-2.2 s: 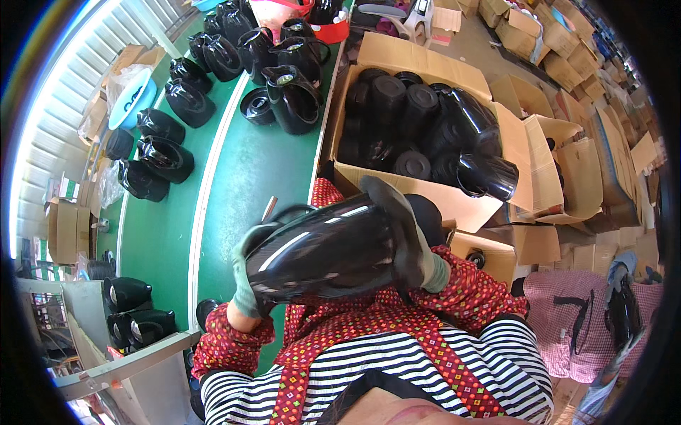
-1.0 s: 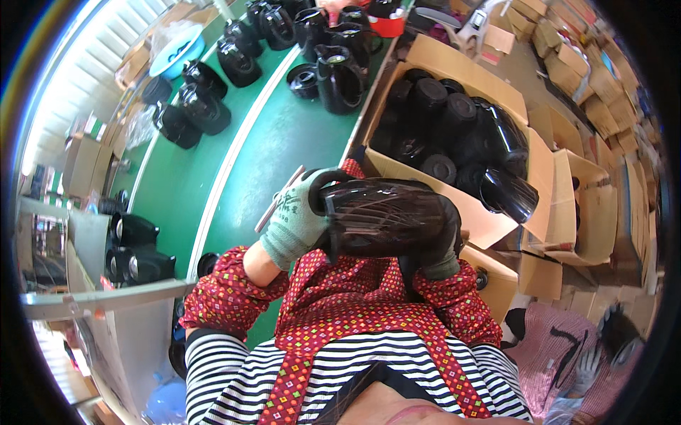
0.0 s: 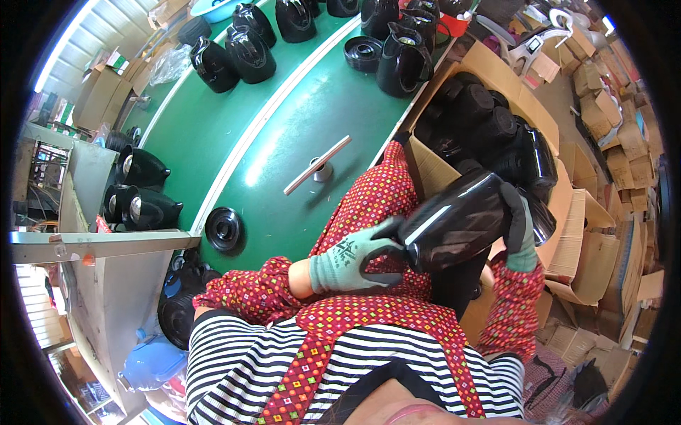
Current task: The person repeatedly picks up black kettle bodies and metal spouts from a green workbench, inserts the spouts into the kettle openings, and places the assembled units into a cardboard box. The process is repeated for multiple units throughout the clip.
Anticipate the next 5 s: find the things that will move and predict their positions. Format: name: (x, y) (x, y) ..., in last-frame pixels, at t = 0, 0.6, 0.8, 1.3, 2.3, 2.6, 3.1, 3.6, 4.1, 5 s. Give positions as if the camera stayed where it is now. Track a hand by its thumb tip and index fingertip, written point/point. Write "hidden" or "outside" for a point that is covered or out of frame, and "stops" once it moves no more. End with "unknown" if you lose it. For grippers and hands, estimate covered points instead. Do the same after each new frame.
glossy black kettle: (455, 221) (425, 229) (440, 210) (440, 210) (440, 210) (440, 210) (440, 210) (440, 210) hidden hidden
metal T-handle wrench: (319, 167) (338, 149) (419, 124) (432, 142) (452, 171) (446, 169) (462, 168) (459, 172) (434, 179) (451, 165)
left hand: (385, 278)/(397, 249) (315, 175)/(317, 149) (364, 169)/(381, 130) (480, 231)/(499, 208) (423, 195)/(437, 165) (411, 181)/(427, 170) (428, 190)/(454, 163) (441, 198)/(457, 185) (487, 229)/(485, 210) (488, 224)/(497, 206)
right hand: (503, 196)/(489, 183) (430, 195)/(425, 173) (434, 161)/(429, 118) (431, 174)/(417, 167) (438, 209)/(442, 173) (451, 208)/(451, 160) (464, 194)/(460, 169) (398, 159)/(386, 163) (412, 165)/(413, 182) (422, 168)/(416, 147)

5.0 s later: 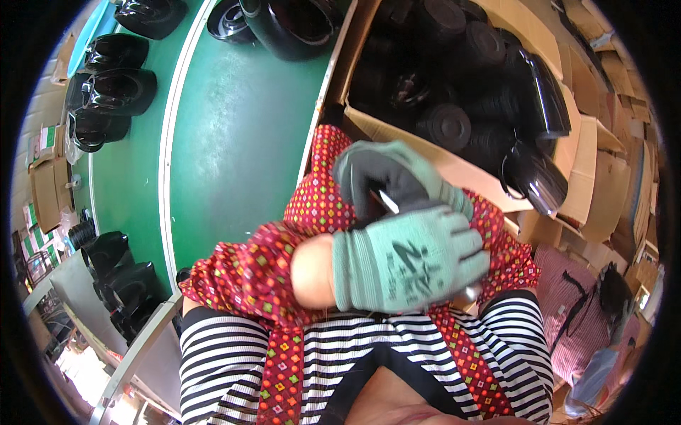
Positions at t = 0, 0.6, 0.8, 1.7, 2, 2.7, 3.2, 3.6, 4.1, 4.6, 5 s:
glossy black kettle: hidden (374, 292) (370, 280) (105, 190) (111, 163) (116, 152) stops
glossy black kettle: (106, 253) (106, 253) (106, 253) (106, 253) (106, 253) (101, 232) (191, 291) (326, 282) (284, 259) (251, 227) (307, 221)
metal T-handle wrench: (396, 210) (231, 210) (214, 230) stops
round black base cap: (447, 126) (447, 126) (447, 126) (447, 126) (447, 126) (447, 126) (447, 126) (447, 126) (447, 126) (448, 108) (427, 276)
left hand: (456, 294)/(477, 259) (265, 192)/(250, 157) (287, 230)/(252, 185) (133, 213)/(139, 197) (127, 166)/(128, 169) (106, 227)/(96, 239) (221, 325)/(199, 325) (270, 293)/(240, 221) (261, 248)/(257, 203) (250, 221)/(247, 187) (257, 223)/(254, 182)
right hand: (358, 195)/(340, 166) (386, 297)/(389, 243) (423, 250)/(419, 210) (209, 132)/(217, 117) (269, 144)/(268, 137) (261, 196)/(257, 182) (192, 290)/(192, 230) (398, 278)/(354, 255) (401, 101)/(411, 80) (428, 117)/(460, 89) (426, 249)/(446, 114)

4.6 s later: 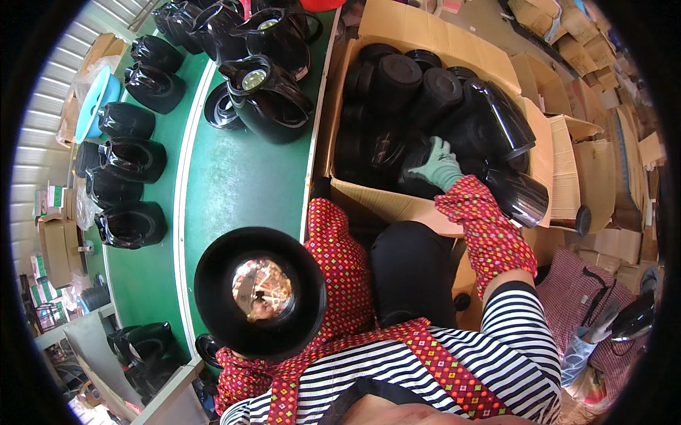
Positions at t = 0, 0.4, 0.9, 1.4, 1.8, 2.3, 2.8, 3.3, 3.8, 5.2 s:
glossy black kettle: (261, 292) (310, 282) (311, 320) (306, 339) (315, 346) (319, 352) (322, 365) (322, 361) (342, 331) (318, 365)
round black base cap: (424, 159) (396, 254) (364, 362) (384, 360) (374, 376) (410, 346) (410, 371) (390, 384) (425, 312) hidden
left hand: (259, 286)/(255, 257) (266, 287)/(260, 252) (300, 285)/(321, 264) (275, 324)/(230, 294) (312, 329)/(308, 292) (291, 346)/(261, 317) (301, 357)/(270, 312) (330, 340)/(322, 298) (293, 329)/(280, 303) (335, 367)/(313, 353)
right hand: (409, 172)/(434, 138) (403, 286)/(402, 173) (365, 380)/(352, 306) (402, 374)/(363, 265) (368, 377)/(359, 330) (411, 329)/(369, 274) (421, 364)/(387, 291) (389, 401)/(377, 352) (423, 283)/(389, 260) (402, 336)/(396, 293)

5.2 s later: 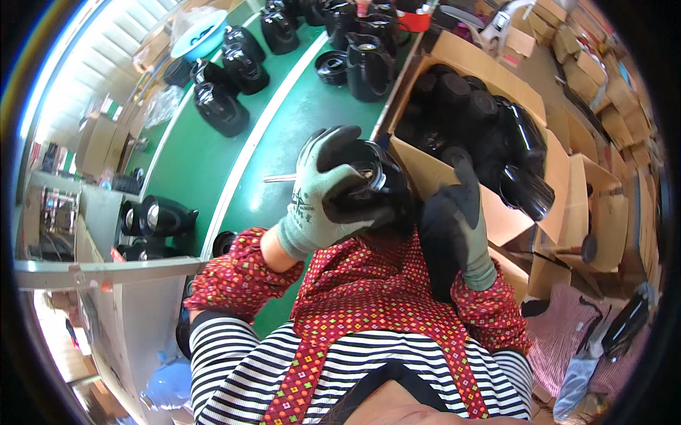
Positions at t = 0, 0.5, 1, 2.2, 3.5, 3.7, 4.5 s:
glossy black kettle: (372, 193) (423, 236) (403, 238) stops
metal T-handle wrench: (283, 178) (283, 178) (349, 127) (415, 179) (416, 147) (422, 145) (414, 150)
round black base cap: hidden (429, 186) (405, 202) (405, 178) stops
left hand: (377, 220)/(373, 181) (317, 210)/(310, 166) (308, 177)/(317, 153) (474, 232)/(486, 209) (386, 179)/(403, 161) (394, 175)/(397, 166) (407, 182)/(414, 172)
right hand: (433, 221)/(433, 185) (420, 195)/(426, 183) (414, 192)/(400, 184) (408, 189)/(390, 177) (405, 184)/(420, 164) (413, 187)/(422, 168) (422, 186)/(426, 155)

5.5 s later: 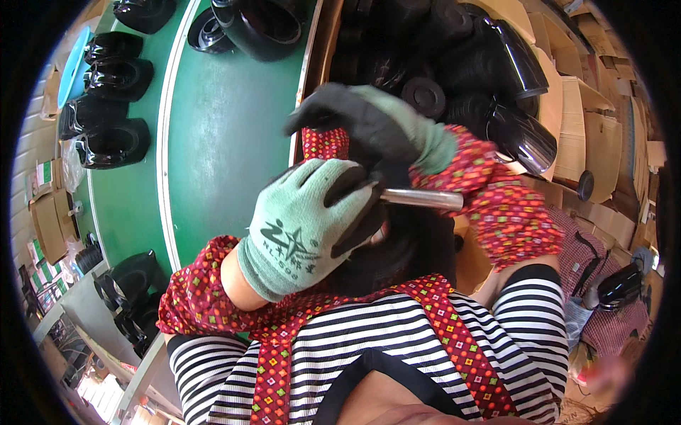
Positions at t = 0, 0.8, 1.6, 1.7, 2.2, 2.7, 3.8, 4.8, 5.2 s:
glossy black kettle: (378, 260) hidden (371, 252) (374, 248) (346, 166) (101, 200) (96, 173) stops
glossy black kettle: (135, 274) (135, 274) (135, 274) (135, 274) (135, 274) (135, 274) (126, 262) (306, 236) (237, 186)
metal T-handle wrench: (385, 199) (350, 210) (237, 179) (228, 193) (218, 212) stops
round black base cap: (381, 242) hidden (359, 237) (361, 238) hidden hidden hidden hidden hidden
left hand: (367, 219)/(375, 186) (451, 263)/(455, 229) (266, 166)/(265, 135) (252, 172)/(248, 150) (309, 285)/(260, 234) (115, 207)/(119, 203) (145, 268)/(127, 272) (297, 258)/(245, 200) (281, 219)/(245, 174)
right hand: (317, 134)/(293, 140) (314, 221)/(282, 209) (395, 264)/(368, 202) (390, 286)/(366, 228) (411, 102)/(364, 99) (291, 168)/(284, 147) (271, 203)/(261, 170) (370, 229)/(329, 216) (402, 113)/(410, 71)

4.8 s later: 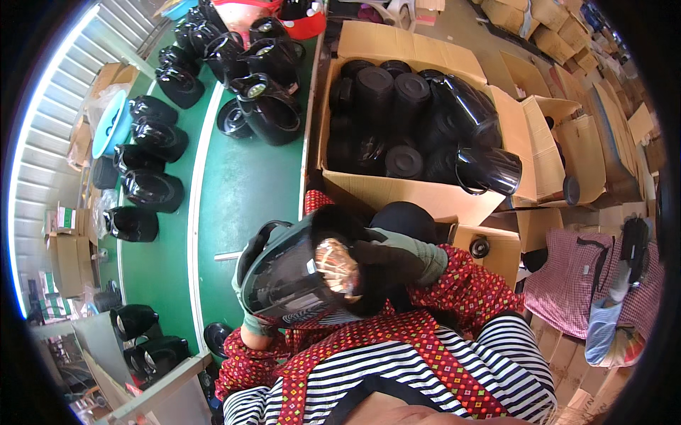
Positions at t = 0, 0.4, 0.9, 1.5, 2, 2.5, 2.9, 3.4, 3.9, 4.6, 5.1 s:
glossy black kettle: (311, 268) (257, 239) (308, 245) (310, 276) (315, 295) (331, 313) (343, 336) (330, 348) (339, 304) (360, 294) (374, 296)
metal T-handle wrench: (229, 256) (229, 256) (229, 256) (229, 256) (229, 256) (229, 256) (229, 256) (229, 256) (229, 256) (229, 256) (250, 262)
round black base cap: (404, 163) (406, 164) (375, 167) (364, 250) (381, 293) (422, 293) (425, 312) (406, 384) (417, 292) (423, 306) (365, 250)
left hand: (305, 289)/(264, 239) (293, 265)/(264, 227) (307, 268)/(286, 237) (299, 285)/(277, 260) (288, 293)/(274, 260) (304, 327)/(268, 290) (308, 351)/(286, 326) (336, 335)/(334, 293) (298, 304)/(288, 276) (327, 283)/(338, 264) (272, 284)/(263, 256)
right hand: (355, 247)/(327, 249) (391, 181)/(392, 144) (387, 185)/(377, 136) (379, 266)/(349, 205) (383, 294)/(343, 224) (403, 278)/(362, 238) (418, 288)/(370, 256) (394, 388)/(378, 356) (403, 256)/(376, 248) (416, 315)/(400, 249) (359, 251)/(354, 238)

